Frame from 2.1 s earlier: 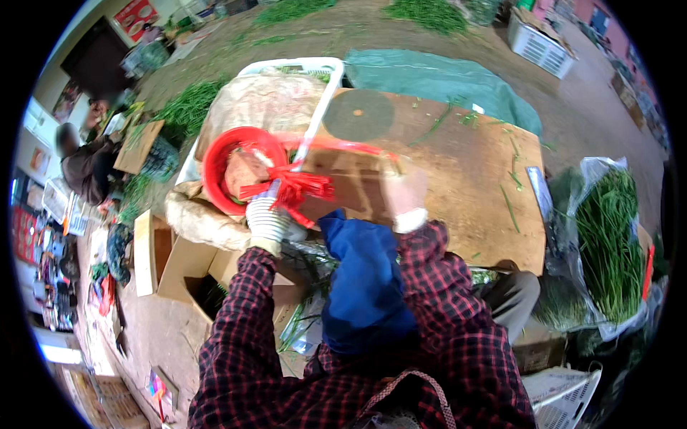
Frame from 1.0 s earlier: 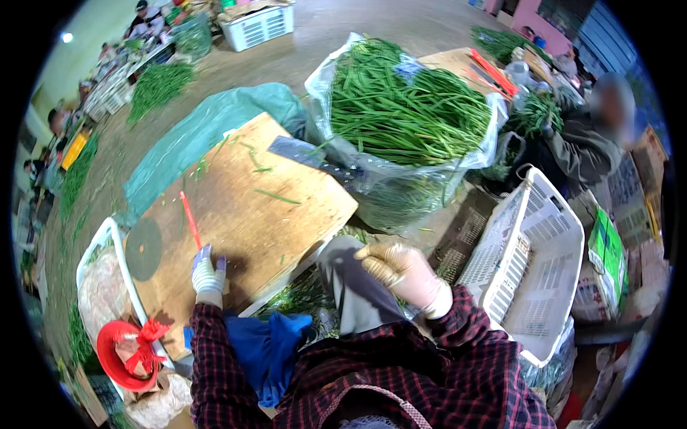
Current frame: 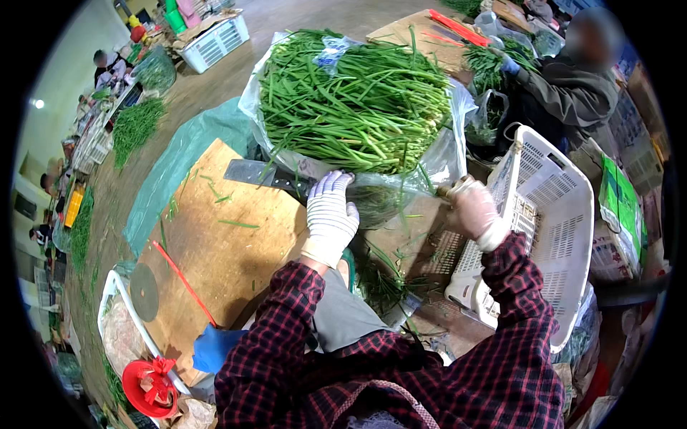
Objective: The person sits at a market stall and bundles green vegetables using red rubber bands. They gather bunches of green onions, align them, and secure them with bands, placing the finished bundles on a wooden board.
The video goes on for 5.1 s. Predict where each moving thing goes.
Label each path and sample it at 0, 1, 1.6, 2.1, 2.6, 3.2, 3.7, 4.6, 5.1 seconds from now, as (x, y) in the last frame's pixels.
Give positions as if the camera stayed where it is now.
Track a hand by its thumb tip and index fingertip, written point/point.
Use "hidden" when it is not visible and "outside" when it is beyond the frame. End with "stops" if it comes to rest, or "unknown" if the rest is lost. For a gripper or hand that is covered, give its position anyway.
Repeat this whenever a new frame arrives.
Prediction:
bunch of green chives: hidden hidden (315, 169) (273, 183) (239, 276) (247, 311) (253, 296) (162, 256) (162, 254)
left hand: (351, 204)/(350, 176) (320, 191)/(331, 185) (317, 174)/(334, 175) (275, 228)/(293, 215) (263, 314)/(279, 301) (274, 358)/(291, 336) (299, 349)/(287, 319) (174, 250)/(162, 228) (142, 230)/(144, 219)
right hand: (445, 209)/(443, 194) (459, 137)/(457, 126) (340, 232)/(338, 202) (273, 272)/(289, 221) (269, 343)/(264, 313) (314, 225)/(320, 219) (247, 276)/(247, 260) (167, 278)/(154, 235) (219, 275)/(211, 231)

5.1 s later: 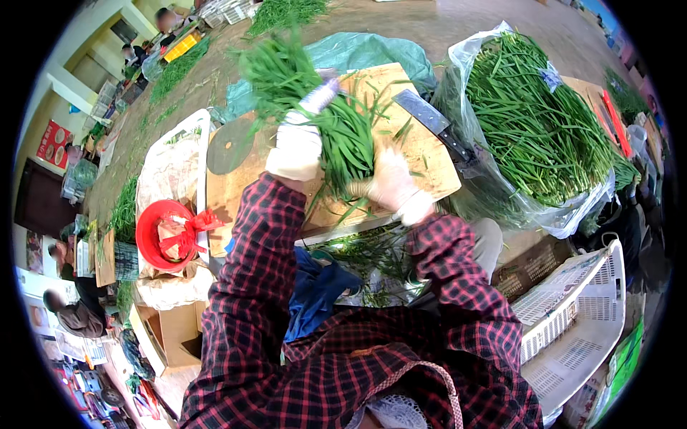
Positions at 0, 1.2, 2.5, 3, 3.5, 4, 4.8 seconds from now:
bunch of green chives: (322, 120) (274, 191) (274, 208) (268, 178) (279, 166) (277, 207) (277, 244)
left hand: (333, 83)/(335, 76) (189, 124)/(200, 135) (194, 149)/(203, 151) (192, 128)/(207, 129) (202, 108)/(223, 107) (203, 163)/(218, 161) (207, 246)/(218, 235)
right hand: (357, 178)/(380, 135) (351, 208)/(365, 166) (403, 238)/(411, 235) (385, 215)/(374, 224) (364, 194)/(357, 204) (412, 218)/(420, 217) (363, 240)/(357, 240)

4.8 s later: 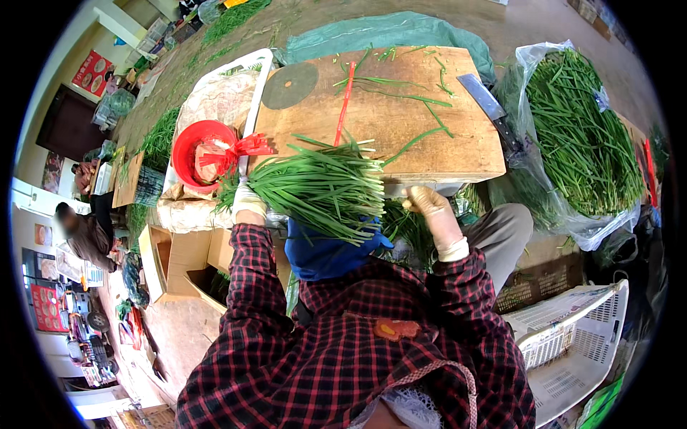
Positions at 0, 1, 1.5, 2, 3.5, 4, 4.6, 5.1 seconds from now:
bunch of green chives: (313, 188) (315, 184) (342, 109) (335, 88) (334, 60) (346, 60) (332, 71) (341, 73)
left hand: (242, 175)/(255, 167) (243, 151)/(255, 145) (258, 56)/(279, 54) outside/(278, 4) outside (274, 8)/outside outside outside
right hand: (411, 191)/(403, 192) (381, 204)/(379, 207) (387, 184)/(381, 173) (413, 192)/(405, 201) (416, 234)/(429, 223) (408, 223)/(414, 217) (418, 204)/(422, 208) (377, 166)/(389, 165)

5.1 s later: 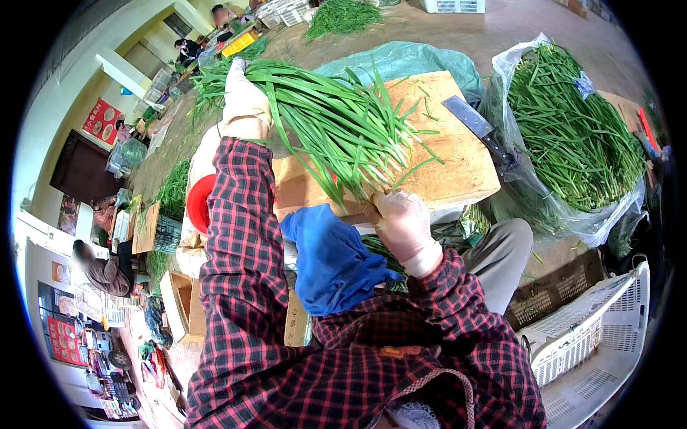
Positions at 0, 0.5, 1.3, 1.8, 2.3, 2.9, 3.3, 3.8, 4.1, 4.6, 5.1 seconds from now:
bunch of green chives: (324, 123) (339, 144) (327, 149) (322, 186) (322, 217) (305, 234) (301, 253) (293, 267) (299, 265) stops
left hand: (238, 61)/(256, 61) (259, 83)/(285, 84) (252, 100)/(270, 99) (235, 140)/(253, 137) (243, 181)/(261, 183) (223, 217)/(242, 217) (219, 236)/(241, 241) (209, 243)/(230, 249) (208, 238)/(229, 247) (208, 242)/(231, 252) (226, 218)/(243, 228)
right hand: (363, 207)/(375, 204) (399, 217)/(404, 212) (413, 234)/(425, 224) (386, 208)/(383, 207) (395, 232)/(393, 238) (372, 243)/(381, 233) (423, 252)/(432, 248) (403, 261)/(409, 257) (376, 261)/(379, 244) (395, 244)/(399, 245) (359, 261)/(350, 258)

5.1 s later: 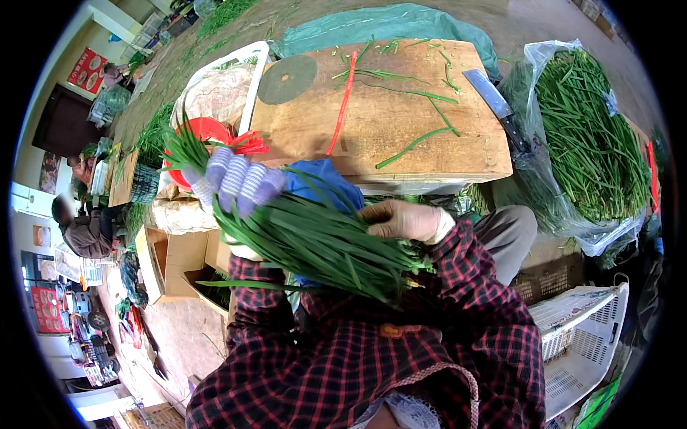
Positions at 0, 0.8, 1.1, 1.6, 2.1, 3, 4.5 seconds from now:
bunch of green chives: (301, 231) (294, 202) (291, 209) (302, 210) (303, 210) (304, 209) (305, 222)
left hand: (209, 173)/(229, 186) (200, 170)/(217, 175) (204, 182)/(219, 189) (213, 197)/(225, 202) (218, 196)/(230, 201) (221, 217)/(240, 205) (228, 225)/(248, 214)
right hand: (367, 234)/(352, 226) (394, 210)/(396, 201) (369, 195)/(363, 195) (380, 227)/(381, 214) (356, 214)/(359, 199) (363, 205)/(360, 195) (432, 210)/(436, 208)

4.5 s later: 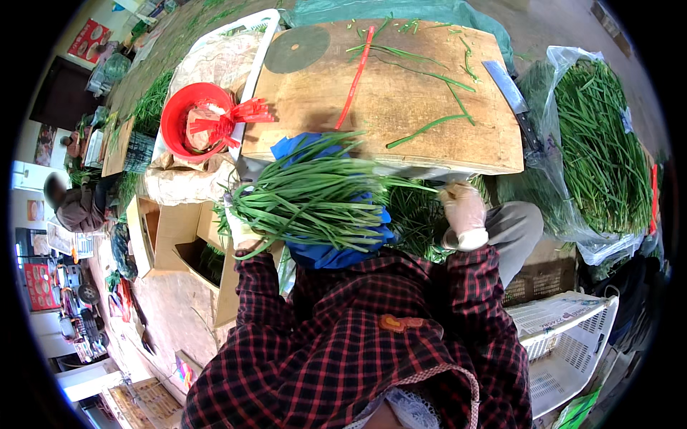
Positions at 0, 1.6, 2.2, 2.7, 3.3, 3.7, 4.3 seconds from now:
right hand: (440, 198)/(444, 196) (393, 179)/(398, 170) (466, 189)/(473, 174) (354, 202)/(365, 196) (397, 197)/(399, 195) (360, 216)/(366, 208) (439, 214)/(442, 212)

